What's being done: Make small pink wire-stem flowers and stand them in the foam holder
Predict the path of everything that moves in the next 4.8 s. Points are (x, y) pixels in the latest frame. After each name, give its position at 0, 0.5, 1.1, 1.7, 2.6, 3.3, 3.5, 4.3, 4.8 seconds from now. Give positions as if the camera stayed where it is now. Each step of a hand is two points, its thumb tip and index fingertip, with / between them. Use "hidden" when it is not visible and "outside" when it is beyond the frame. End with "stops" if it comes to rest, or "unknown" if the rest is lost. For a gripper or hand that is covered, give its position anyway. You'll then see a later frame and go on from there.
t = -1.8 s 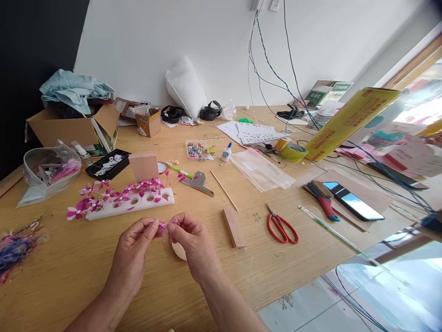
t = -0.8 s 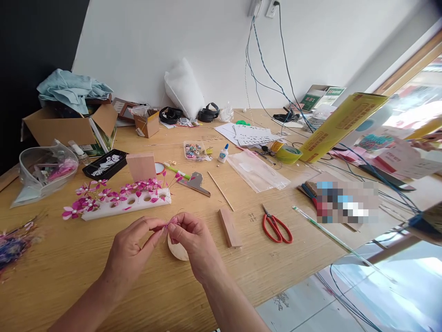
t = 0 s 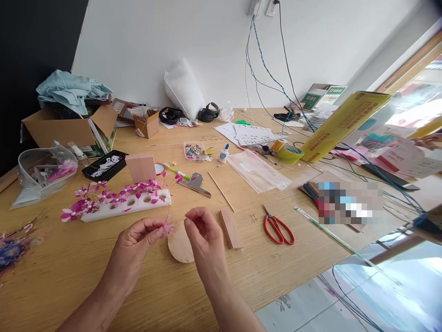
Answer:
small pink wire-stem flower: (166, 227) (166, 223) (165, 225) (162, 223) (160, 223) (162, 223) (160, 222) (161, 225) (155, 225)
left hand: (164, 228)/(163, 223) (158, 228)/(167, 225) (161, 228)/(166, 226) (158, 229)/(166, 224) (155, 229)/(164, 225) (152, 227)/(159, 223) (153, 229)/(161, 224) (150, 228)/(160, 222) (143, 231)/(157, 224)
right hand: (182, 222)/(181, 223) (165, 225)/(165, 233) (166, 223)/(164, 230) (165, 220)/(167, 227) (165, 220)/(168, 227) (162, 226)/(163, 227) (162, 221)/(165, 226) (173, 230)/(173, 228) (176, 232)/(174, 239)

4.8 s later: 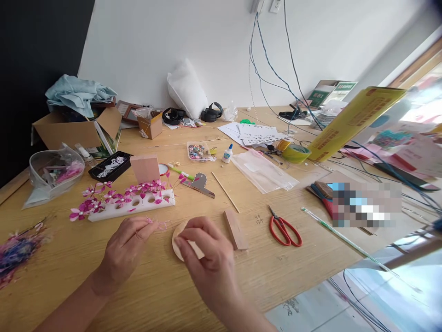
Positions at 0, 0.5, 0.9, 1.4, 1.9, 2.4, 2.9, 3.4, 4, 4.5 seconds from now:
small pink wire-stem flower: (160, 225) (161, 224) (160, 227) (155, 226) (156, 242) (160, 241) (161, 244) (159, 238) (161, 242) (161, 235)
left hand: (148, 230)/(162, 225) (153, 226)/(160, 224) (152, 227)/(158, 224) (145, 234)/(159, 228) (142, 254)/(159, 246) (148, 247)/(163, 242) (149, 244)/(163, 242) (142, 242)/(161, 236) (145, 249)/(165, 244) (149, 240)/(162, 237)
right hand: (181, 232)/(178, 239) (157, 226)/(161, 232) (169, 229)/(170, 231) (192, 231)/(195, 240) (161, 241)/(167, 247) (156, 248)/(170, 250) (161, 240)/(167, 249) (186, 219)/(183, 220) (164, 246)/(164, 245) (166, 236)/(163, 237)

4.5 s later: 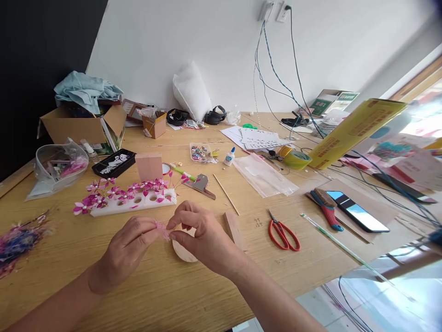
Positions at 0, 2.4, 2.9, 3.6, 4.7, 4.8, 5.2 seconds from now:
small pink wire-stem flower: (164, 231) (171, 222) (167, 221) (166, 222) (170, 225) (171, 226) (173, 231)
left hand: (152, 236)/(165, 234) (160, 226)/(168, 222) (160, 226)/(166, 224) (161, 224)/(164, 222) (165, 225)/(167, 225) (166, 225)/(167, 224) (168, 229)/(170, 225)
right hand: (169, 232)/(166, 234) (171, 221)/(175, 223) (167, 223)/(170, 225) (166, 223)/(168, 227) (171, 223)/(173, 223) (176, 222)/(176, 221) (173, 222)/(174, 227)

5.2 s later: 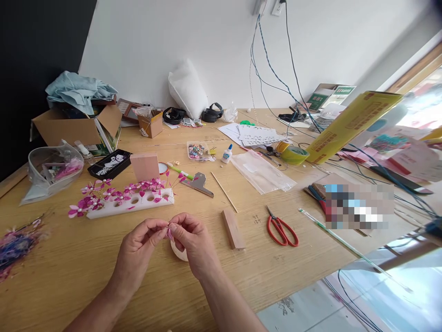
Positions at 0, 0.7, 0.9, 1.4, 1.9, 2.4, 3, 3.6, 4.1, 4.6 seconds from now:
small pink wire-stem flower: (170, 231) (169, 231) (172, 230) (174, 231) (175, 231) (175, 232) (175, 234) (172, 235) (168, 238) (167, 241)
left hand: (165, 229)/(167, 225) (166, 231)/(169, 226) (168, 232)/(168, 225) (162, 239)/(163, 233) (166, 233)/(170, 234) (164, 235)/(173, 232) (163, 242)/(170, 236) (162, 239)/(168, 235) (160, 237)/(169, 233) (162, 238)/(170, 229)
right hand: (169, 222)/(170, 228) (162, 237)/(160, 228) (168, 231)/(166, 231) (173, 232)/(170, 234) (171, 234)/(168, 232) (168, 235)/(169, 228) (168, 237)/(173, 227) (168, 238)/(171, 234) (177, 234)/(181, 231) (166, 237)/(170, 244)

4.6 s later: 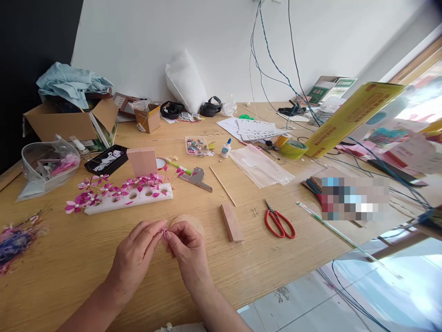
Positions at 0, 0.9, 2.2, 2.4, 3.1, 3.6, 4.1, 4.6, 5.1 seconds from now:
small pink wire-stem flower: (165, 234) (169, 231) (169, 234) (163, 235) (157, 213) (162, 207) (166, 212) (165, 209) (168, 210)
left hand: (160, 232)/(168, 223) (165, 231)/(168, 225) (163, 237)/(169, 235) (151, 230)/(160, 225) (146, 219)/(151, 218) (157, 212)/(160, 213) (155, 213)/(165, 222) (156, 207)/(157, 210) (155, 212)/(156, 197)
right hand: (164, 231)/(168, 238) (166, 229)/(168, 237) (183, 222)/(180, 230) (175, 223)/(177, 232) (158, 218)/(167, 221) (169, 213)/(170, 220) (166, 212)/(166, 215) (166, 220)/(165, 212) (168, 213)/(166, 213)

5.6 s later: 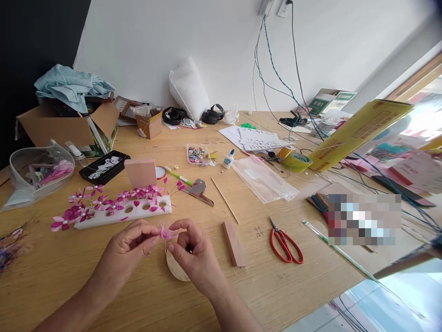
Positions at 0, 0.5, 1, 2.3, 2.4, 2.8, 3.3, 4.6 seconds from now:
small pink wire-stem flower: (166, 234) (170, 248) (159, 256) (165, 255) stops
left hand: (158, 237)/(162, 238) (159, 245)/(169, 250) (150, 272)/(158, 283) (157, 247)/(159, 257) (162, 249)/(162, 259) (171, 251)/(169, 251) (170, 253)/(172, 246) (166, 258)/(172, 252)
right hand: (166, 244)/(167, 234) (158, 256)/(167, 247) (181, 248)/(174, 239) (181, 251)/(180, 261) (181, 250)/(180, 259) (182, 246)/(180, 255) (181, 245)/(181, 253) (184, 241)/(186, 248)

